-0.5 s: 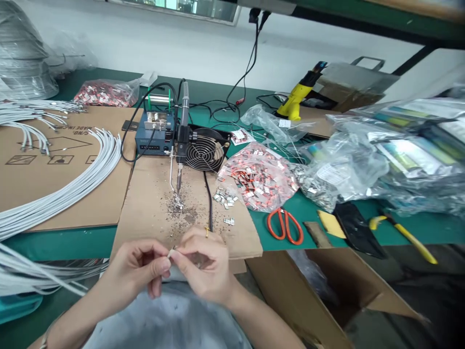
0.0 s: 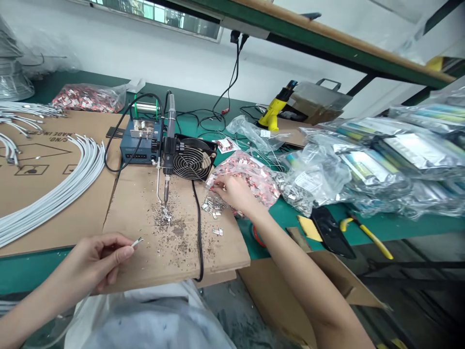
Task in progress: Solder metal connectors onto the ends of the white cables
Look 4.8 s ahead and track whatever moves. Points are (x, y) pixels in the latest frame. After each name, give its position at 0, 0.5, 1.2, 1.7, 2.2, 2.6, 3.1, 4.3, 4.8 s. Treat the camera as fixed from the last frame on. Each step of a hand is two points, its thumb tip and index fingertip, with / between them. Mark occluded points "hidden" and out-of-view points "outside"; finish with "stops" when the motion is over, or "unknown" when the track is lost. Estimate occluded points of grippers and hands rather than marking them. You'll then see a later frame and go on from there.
white cable: (135, 244) (96, 271) (105, 261) (105, 256) (107, 252) stops
small metal connector: hidden hidden (212, 193) (175, 209) (170, 207) stops
left hand: (137, 245)/(130, 260) (144, 229)/(136, 241) (155, 219)/(154, 220) (163, 213)/(167, 215) (164, 211)/(166, 217) (163, 210)/(165, 216) (163, 208)/(166, 215) (164, 210)/(169, 216) (163, 212)/(169, 216)
right hand: (218, 187)/(216, 187) (215, 187)/(219, 188) (217, 192)/(218, 193) (173, 210)/(173, 207) (168, 208)/(170, 208) stops

